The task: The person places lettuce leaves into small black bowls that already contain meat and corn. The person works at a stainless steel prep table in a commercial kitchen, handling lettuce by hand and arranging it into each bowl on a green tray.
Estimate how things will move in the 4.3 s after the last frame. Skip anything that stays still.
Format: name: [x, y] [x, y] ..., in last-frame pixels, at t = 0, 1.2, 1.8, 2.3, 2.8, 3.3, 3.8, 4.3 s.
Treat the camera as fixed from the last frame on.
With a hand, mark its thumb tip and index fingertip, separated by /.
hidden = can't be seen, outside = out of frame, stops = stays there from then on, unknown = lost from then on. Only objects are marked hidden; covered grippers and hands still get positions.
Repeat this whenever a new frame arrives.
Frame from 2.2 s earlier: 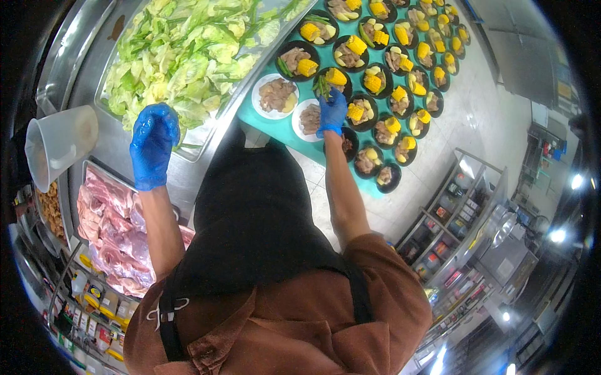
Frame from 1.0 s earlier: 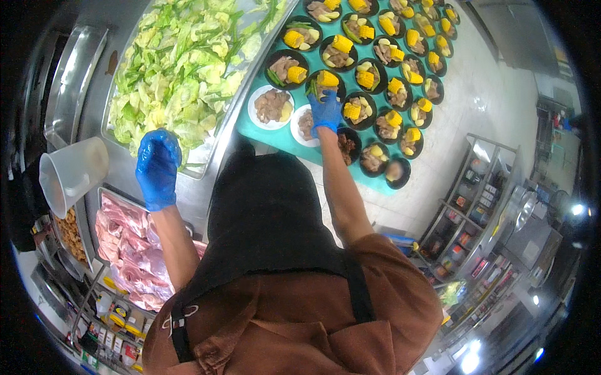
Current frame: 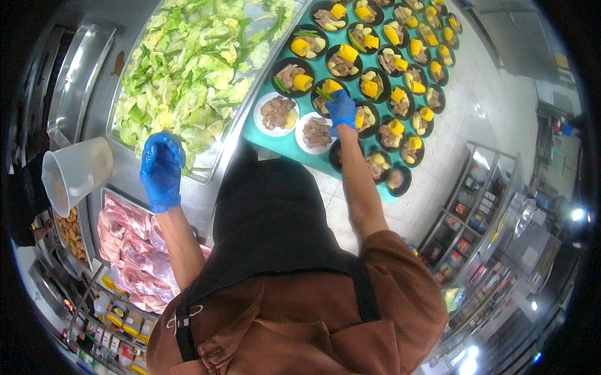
right hand: [328, 102]/[335, 95] [332, 101]/[338, 95] [327, 94]/[329, 87] [326, 87]/[320, 85] [330, 82]/[327, 80] [333, 101]/[339, 98] [342, 91]/[341, 88] [328, 82]/[323, 81]

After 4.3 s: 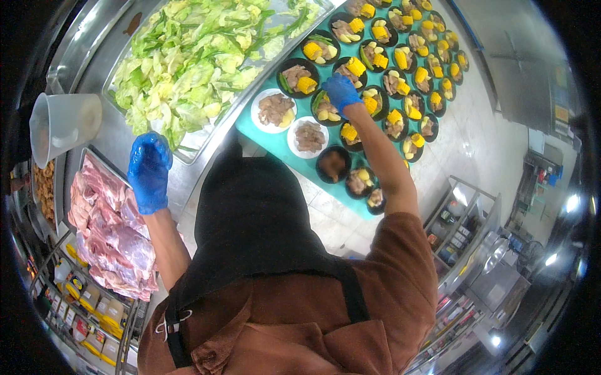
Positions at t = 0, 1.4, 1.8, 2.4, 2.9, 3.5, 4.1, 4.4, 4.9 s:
small bunch of green beans: hidden hidden hidden hidden hidden hidden [240, 28] [256, 27] [267, 25]
left hand: [137, 149]/[151, 136] [135, 149]/[148, 135] [141, 153]/[153, 139] [143, 161]/[151, 144] [149, 123]/[160, 116] [225, 56]/[222, 53] [219, 32]/[218, 33] [233, 26]/[231, 18] [235, 26]/[238, 23]
right hand: [331, 90]/[326, 88] [331, 98]/[329, 92] [328, 95]/[327, 91] [319, 110]/[319, 102] [268, 67]/[269, 58] [252, 41]/[257, 36] [243, 29]/[248, 19] [252, 23]/[260, 18] [263, 20]/[264, 16]

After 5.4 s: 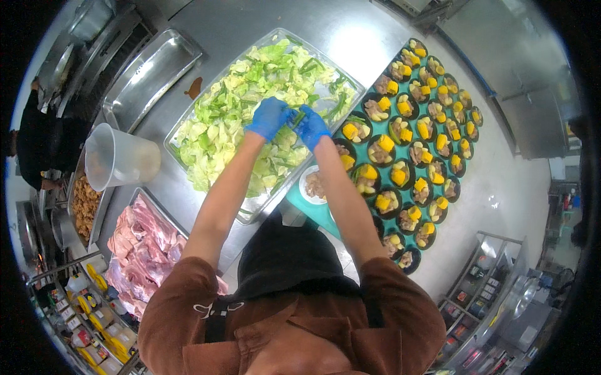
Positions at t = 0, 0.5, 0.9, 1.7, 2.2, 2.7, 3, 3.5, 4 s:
small bunch of green beans: [298, 118] [350, 95] [361, 112] [383, 150] [383, 151] [376, 153] [376, 155] [376, 154] [379, 157]
left hand: [289, 112]/[287, 110] [273, 135]/[271, 127] [262, 151]/[263, 143] [236, 196]/[235, 186] [258, 209]/[256, 198] [261, 220]/[259, 211] [266, 223]/[262, 214] [263, 226]/[262, 216] [262, 227]/[262, 218]
right hand: [302, 107]/[297, 108] [342, 95]/[349, 96] [339, 99]/[347, 100] [379, 138]/[377, 132] [384, 154]/[383, 146] [381, 154]/[375, 145] [381, 161]/[377, 148] [381, 158]/[382, 150] [386, 152]/[388, 149]

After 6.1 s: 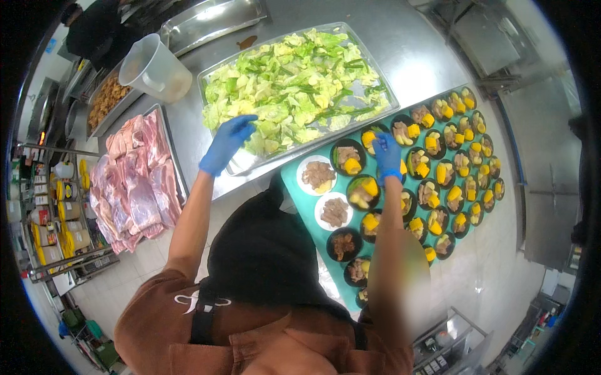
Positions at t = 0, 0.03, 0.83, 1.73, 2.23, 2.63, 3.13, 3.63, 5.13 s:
small bunch of green beans: hidden hidden [307, 85] [296, 87] [338, 117] [413, 221] [409, 208] [407, 207] [405, 211]
left hand: [252, 129]/[256, 121] [256, 123]/[260, 116] [285, 89]/[284, 83] [298, 79]/[302, 77] [326, 107]/[329, 102] [256, 117]/[261, 113] [193, 156]/[196, 151] [199, 166]/[202, 161] [204, 162]/[207, 157]
right hand: [376, 144]/[377, 139] [372, 139]/[373, 134] [314, 91]/[318, 87] [303, 81]/[301, 81] [342, 114]/[341, 111] [418, 215]/[419, 213] [406, 207]/[411, 208] [403, 206]/[403, 208] [408, 217]/[407, 208]

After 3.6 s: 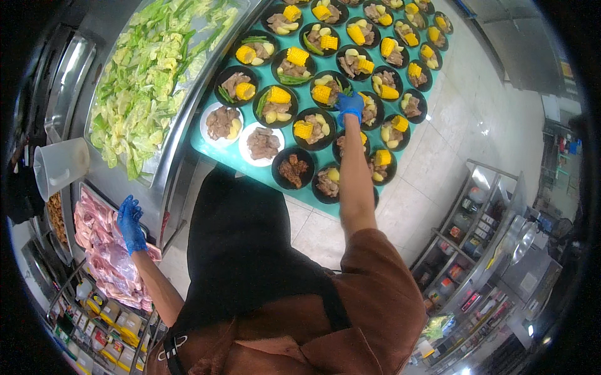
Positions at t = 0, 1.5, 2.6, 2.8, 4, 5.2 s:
small bunch of green beans: hidden hidden [197, 74] [199, 71] [181, 67] [201, 37]
left hand: [129, 204]/[130, 197] [128, 198]/[129, 191] [173, 114]/[173, 108] [182, 98]/[182, 94] [169, 59]/[175, 59] [140, 88]/[148, 82]
right hand: [338, 93]/[341, 94] [350, 101]/[343, 92] [201, 68]/[197, 61] [205, 66]/[200, 59] [181, 55]/[182, 54] [200, 45]/[203, 44]

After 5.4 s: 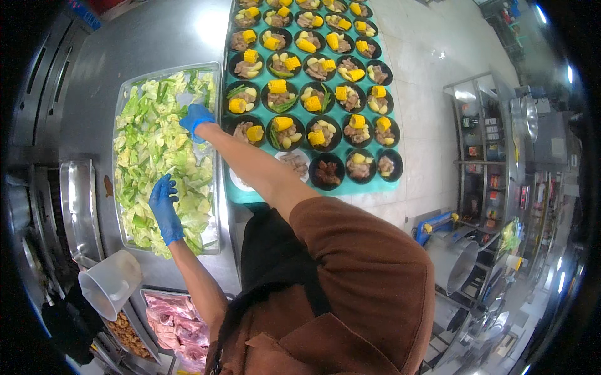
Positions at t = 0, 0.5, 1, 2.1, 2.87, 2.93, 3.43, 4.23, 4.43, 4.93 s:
small bunch of green beans: [185, 115] [284, 97] [391, 103] [383, 105] hidden hidden hidden hidden hidden hidden
small bunch of green beans: hidden hidden hidden hidden hidden hidden [200, 99] [200, 121] [203, 119] [197, 118]
left hand: [166, 183]/[169, 175] [182, 207]/[183, 198] [167, 245]/[165, 233] [173, 254]/[168, 244] [191, 235]/[190, 226] [192, 233]/[192, 225] [185, 240]/[185, 232] [147, 163]/[146, 155] [146, 155]/[144, 154] [138, 153]/[143, 154]
right hand: [183, 121]/[190, 114] [286, 94]/[283, 92] [386, 104]/[386, 102] [387, 104]/[384, 101] [227, 97]/[216, 93] [218, 99]/[207, 98] [206, 101]/[202, 93] [191, 121]/[197, 108] stops

